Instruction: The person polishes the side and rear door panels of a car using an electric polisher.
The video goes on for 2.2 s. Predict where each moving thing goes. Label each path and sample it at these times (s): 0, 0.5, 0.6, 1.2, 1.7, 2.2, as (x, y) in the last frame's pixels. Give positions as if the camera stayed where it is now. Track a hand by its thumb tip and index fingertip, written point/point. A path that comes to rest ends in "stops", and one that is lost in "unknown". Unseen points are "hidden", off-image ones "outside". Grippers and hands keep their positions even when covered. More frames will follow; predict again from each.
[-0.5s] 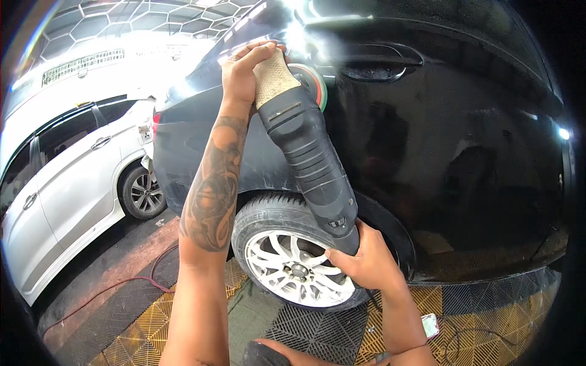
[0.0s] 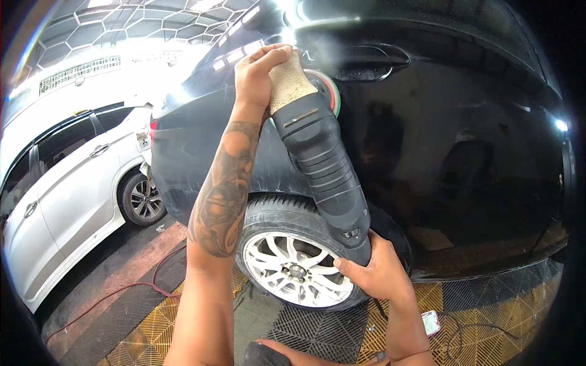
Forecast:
black electric polisher: (320, 159) (329, 158) (335, 159) (333, 169) (374, 172) (360, 169)
left hand: (282, 50)/(287, 47) (289, 42)/(296, 44) (295, 42)/(302, 44) (299, 49)/(304, 48) (357, 52)/(359, 53) (338, 52)/(340, 49)
right hand: (339, 262)/(350, 236) (355, 274)/(357, 243) (358, 277)/(359, 249) (357, 277)/(358, 244) (373, 281)/(376, 257) (364, 279)/(368, 251)

